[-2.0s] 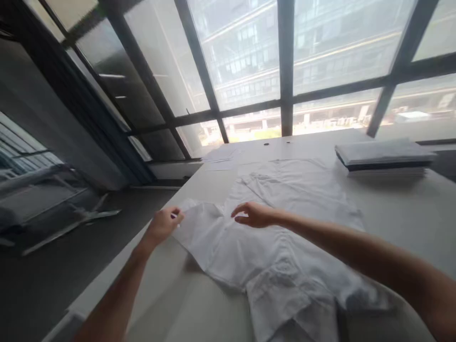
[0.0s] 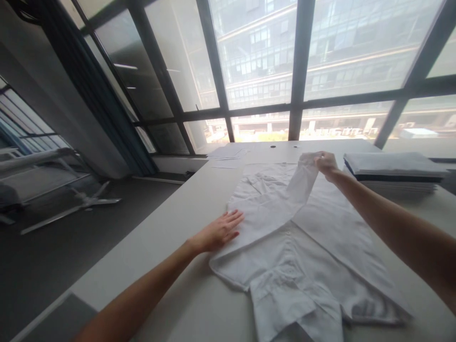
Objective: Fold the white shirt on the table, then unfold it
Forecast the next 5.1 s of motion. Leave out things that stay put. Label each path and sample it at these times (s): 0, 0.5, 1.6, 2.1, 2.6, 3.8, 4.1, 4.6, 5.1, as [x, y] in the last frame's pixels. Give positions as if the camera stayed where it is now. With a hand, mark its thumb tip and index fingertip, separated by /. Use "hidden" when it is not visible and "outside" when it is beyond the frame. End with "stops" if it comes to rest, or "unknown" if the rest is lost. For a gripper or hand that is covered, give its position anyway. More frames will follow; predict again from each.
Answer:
left hand: [237, 232]/[245, 218] [234, 214]/[239, 205] [247, 247]/[255, 228] [242, 223]/[249, 213] [231, 201]/[230, 204] [242, 244]/[250, 228] [238, 248]/[247, 231] [254, 212]/[258, 202] [253, 206]/[255, 197]

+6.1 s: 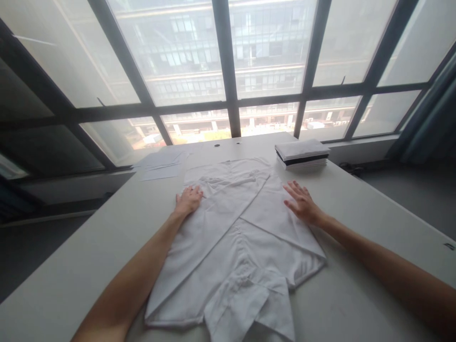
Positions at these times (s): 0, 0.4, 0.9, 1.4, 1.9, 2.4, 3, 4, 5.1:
left hand: [200, 192]/[200, 187] [199, 192]/[196, 188] [197, 191]/[197, 190] [198, 195]/[201, 191] [194, 193]/[197, 190] [207, 194]/[209, 188] stops
right hand: [286, 200]/[284, 188] [280, 209]/[278, 196] [281, 209]/[278, 196] [281, 209]/[278, 197] [281, 207]/[278, 196] [282, 208]/[277, 197] [302, 194]/[301, 188] [296, 194]/[292, 189] [286, 205]/[276, 194]

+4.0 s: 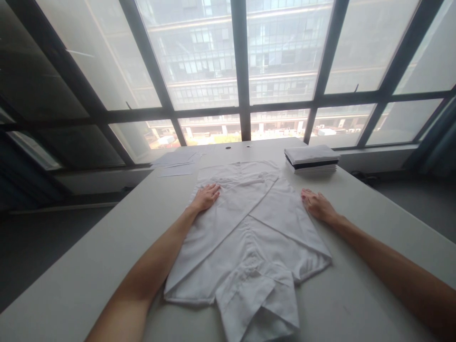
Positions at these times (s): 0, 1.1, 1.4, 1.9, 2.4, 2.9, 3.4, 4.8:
left hand: [218, 193]/[219, 186] [217, 193]/[219, 187] [217, 193]/[219, 187] [207, 211]/[207, 202] [200, 227]/[199, 212] [215, 235]/[218, 220] [200, 221]/[200, 209] [236, 253]/[244, 236]
right hand: [304, 196]/[300, 192] [293, 206]/[284, 195] [288, 214]/[280, 203] [283, 211]/[275, 197] [278, 224]/[270, 210] [283, 219]/[275, 206] stops

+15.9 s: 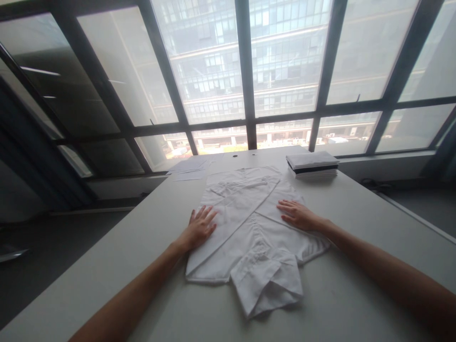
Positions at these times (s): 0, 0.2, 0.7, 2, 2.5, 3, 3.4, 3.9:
white long-sleeved shirt: [254, 222] [254, 222] [254, 222] [255, 221] [254, 215] [253, 208] stops
left hand: [215, 223]/[218, 212] [223, 229]/[228, 213] [229, 234]/[231, 219] [227, 231]/[226, 219] [227, 223]/[228, 213] [226, 221]/[234, 212] [232, 249]/[250, 245] [240, 251]/[249, 246]
right hand: [282, 217]/[276, 207] [282, 217]/[276, 207] [283, 217]/[277, 207] [282, 217]/[277, 207] [280, 211]/[275, 203] [278, 210]/[271, 206] [285, 232]/[277, 238] [291, 242]/[274, 237]

